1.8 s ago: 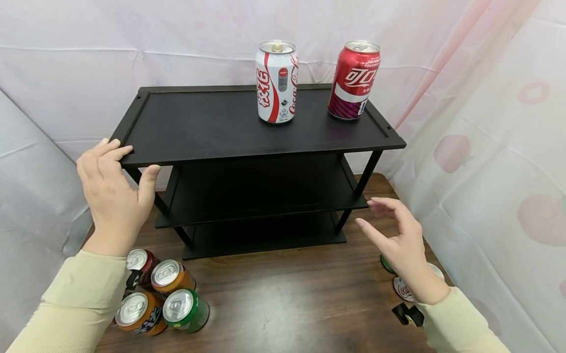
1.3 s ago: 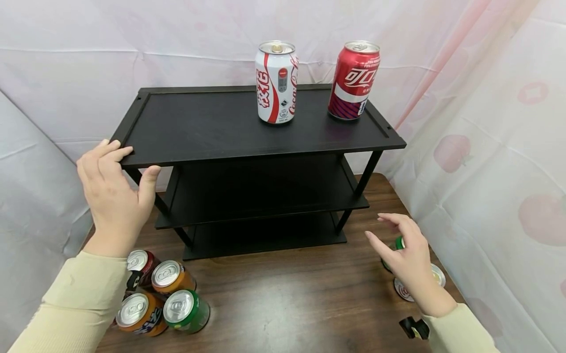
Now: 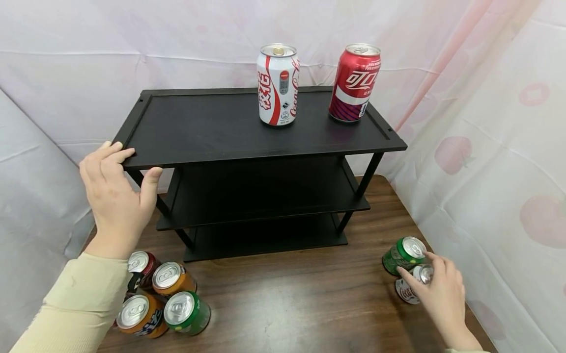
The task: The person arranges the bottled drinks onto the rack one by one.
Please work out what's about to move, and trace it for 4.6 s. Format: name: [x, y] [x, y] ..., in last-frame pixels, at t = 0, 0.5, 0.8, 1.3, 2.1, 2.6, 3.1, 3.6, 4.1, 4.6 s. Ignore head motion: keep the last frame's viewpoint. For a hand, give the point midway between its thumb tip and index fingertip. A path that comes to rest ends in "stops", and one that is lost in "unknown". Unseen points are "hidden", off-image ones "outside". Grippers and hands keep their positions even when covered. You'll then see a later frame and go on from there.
right hand: [413, 264] [415, 271] [418, 273] [426, 274] [427, 279] [426, 279] [428, 279] [429, 278] [427, 275] [422, 273]

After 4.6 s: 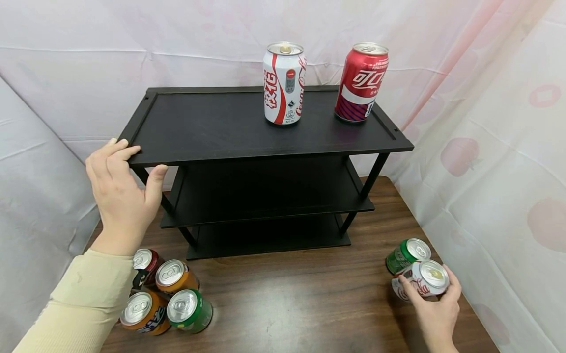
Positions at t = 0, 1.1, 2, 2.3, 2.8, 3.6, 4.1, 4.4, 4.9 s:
white Coca-Cola can: [420, 280] [409, 274] [402, 260] [400, 254] [397, 249] [388, 234] [378, 223] [372, 211] [359, 197]
right hand: [426, 275] [414, 268] [407, 253] [405, 245] [403, 240] [389, 221] [378, 207] [371, 191] [356, 172]

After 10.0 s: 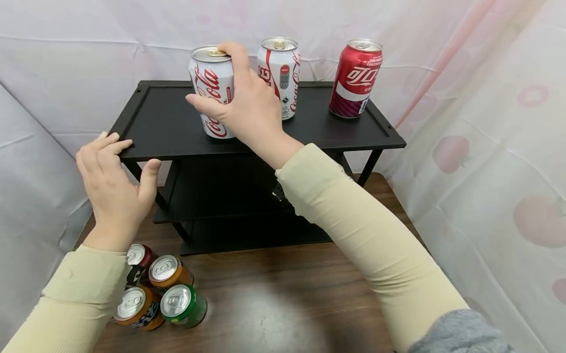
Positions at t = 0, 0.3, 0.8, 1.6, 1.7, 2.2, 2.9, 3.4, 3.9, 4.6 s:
white Coca-Cola can: [216, 92] [210, 91] [201, 87] [193, 83] stops
right hand: [202, 70] [196, 68] [186, 64] [177, 60] [177, 58] [178, 55] [198, 57] [217, 72] [230, 87] [244, 120]

